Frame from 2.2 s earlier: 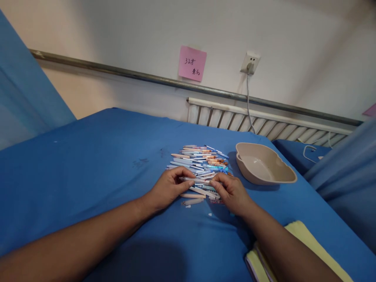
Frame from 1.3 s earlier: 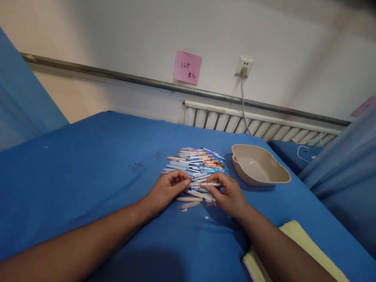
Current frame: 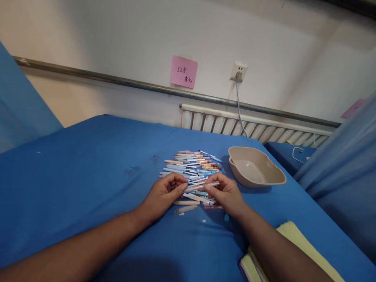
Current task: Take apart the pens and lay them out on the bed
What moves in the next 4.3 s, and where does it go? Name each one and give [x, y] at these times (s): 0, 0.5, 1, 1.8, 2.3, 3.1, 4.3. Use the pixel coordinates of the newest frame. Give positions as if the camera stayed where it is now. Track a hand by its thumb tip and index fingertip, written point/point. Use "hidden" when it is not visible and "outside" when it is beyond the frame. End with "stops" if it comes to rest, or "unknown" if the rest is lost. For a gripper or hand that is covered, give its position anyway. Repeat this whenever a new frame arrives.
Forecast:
translucent white pen: [203, 186] [202, 180] [203, 181] [201, 185] [201, 185] [212, 165] hidden
left hand: [188, 184]/[186, 184] [179, 174]/[182, 186] [184, 178]/[183, 189] [180, 184]/[184, 200] [178, 182]/[185, 197] [189, 187]/[189, 194] [181, 176]/[180, 177]
right hand: [204, 187]/[208, 187] [212, 178]/[213, 181] [211, 178]/[213, 181] [213, 184]/[212, 182] [211, 185]/[213, 182] [225, 175]/[218, 167] [235, 174]/[227, 171]

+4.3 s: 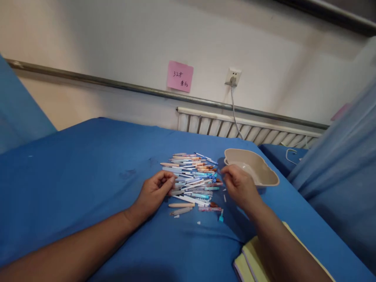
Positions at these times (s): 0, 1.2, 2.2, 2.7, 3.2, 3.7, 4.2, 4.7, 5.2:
white ink refill: hidden hidden hidden [189, 204] [195, 190] [211, 180] [214, 181] [211, 187] [213, 183]
peach pen barrel: [182, 205] [182, 205] [182, 205] [182, 205] [182, 205] [182, 205] [185, 209] [186, 209] [183, 194]
left hand: [176, 179]/[175, 180] [182, 192]/[181, 197] [181, 188]/[180, 192] [182, 188]/[180, 193] [182, 189]/[180, 195] [185, 211]/[187, 207] [186, 214]/[184, 212] [187, 215]/[184, 210] [185, 197]/[186, 197]
right hand: [229, 176]/[221, 174] [207, 201]/[204, 203] [201, 201]/[201, 202] [201, 205]/[197, 204] [205, 198]/[202, 198] [216, 176]/[217, 177] [218, 174]/[218, 177] [209, 186]/[211, 192] [215, 178]/[214, 181]

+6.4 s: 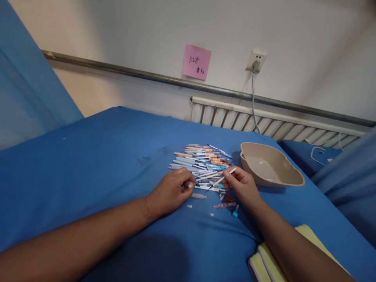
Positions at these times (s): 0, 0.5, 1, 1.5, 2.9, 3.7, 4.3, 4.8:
white ink refill: [222, 179] [230, 169] [208, 181] hidden [212, 174] [218, 172] stops
peach pen barrel: [190, 185] [200, 173] [197, 176] [195, 172] [189, 174] stops
left hand: [190, 185]/[194, 188] [195, 175]/[192, 175] [196, 178]/[198, 177] [196, 174]/[197, 173] [198, 177]/[194, 187] stops
right hand: [224, 173]/[224, 176] [237, 166]/[235, 169] [217, 184]/[212, 183] [214, 186]/[211, 186] [219, 171]/[212, 178] [239, 161]/[224, 169] stops

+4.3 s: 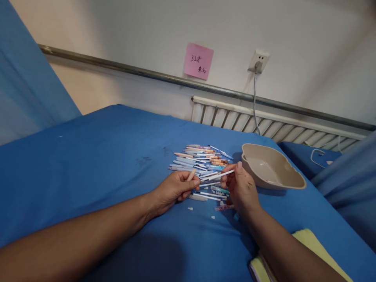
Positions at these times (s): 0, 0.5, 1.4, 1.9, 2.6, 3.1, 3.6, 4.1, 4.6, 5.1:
white ink refill: [219, 175] [220, 174] [215, 176] [204, 181] [201, 176] [204, 171] [204, 174] [204, 175] [204, 182] hidden
peach pen barrel: [191, 176] [191, 176] [190, 175] [185, 170] [186, 182] [190, 175] [192, 174] [193, 175] [195, 182] [199, 192]
left hand: [200, 180]/[197, 188] [201, 180]/[198, 187] [200, 178]/[197, 187] [196, 173]/[193, 181] [192, 170]/[198, 180] [197, 175]/[198, 174] [195, 177]/[200, 175] [195, 177]/[200, 176] [196, 183]/[201, 181] [201, 197]/[207, 176]
right hand: [240, 164]/[224, 171] [241, 163]/[225, 171] [231, 168]/[219, 173] [209, 186]/[205, 185] [210, 188]/[200, 176] [216, 181]/[208, 174] [215, 183]/[207, 177] [215, 184]/[206, 178] [212, 188]/[204, 186] [213, 183]/[204, 181]

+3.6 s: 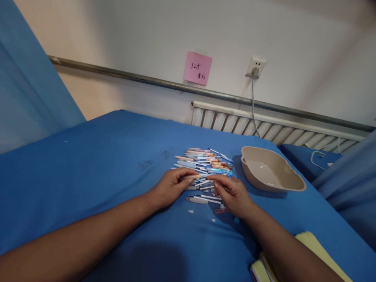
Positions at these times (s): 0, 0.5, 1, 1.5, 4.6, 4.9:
white ink refill: [204, 176] [205, 178] [205, 184] hidden [195, 164] [197, 165]
peach pen barrel: [193, 177] [194, 178] [196, 185] [199, 195] [188, 182] [189, 182]
left hand: [196, 179]/[201, 177] [196, 180]/[201, 178] [196, 186]/[202, 183] [201, 199]/[208, 178] [192, 175]/[196, 175] [194, 175]/[197, 175]
right hand: [215, 185]/[207, 179] [215, 186]/[206, 180] [212, 190]/[205, 188] [213, 185]/[204, 183] outside [222, 185]/[228, 190]

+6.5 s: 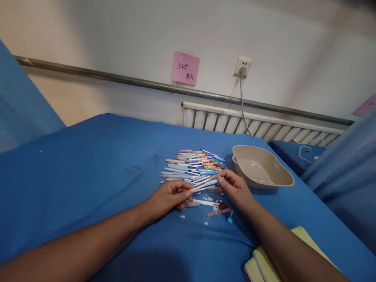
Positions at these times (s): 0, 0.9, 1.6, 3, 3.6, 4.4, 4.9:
peach pen barrel: [188, 192] [193, 194] [194, 199] [195, 191] [195, 195] [190, 187] [190, 192]
light blue pen top: [211, 183] [211, 190] [211, 194] [211, 193] [213, 191] [201, 176] [201, 181]
left hand: [194, 194]/[195, 193] [195, 197]/[197, 196] [198, 202]/[199, 200] [191, 185]/[191, 191] [195, 199]/[190, 196] [196, 190]/[194, 187] [196, 194]/[192, 191]
right hand: [218, 178]/[216, 181] [209, 194]/[207, 192] [206, 198]/[207, 196] [206, 196]/[204, 196] [204, 196]/[205, 194] [231, 215]/[236, 211] [233, 212]/[229, 209]

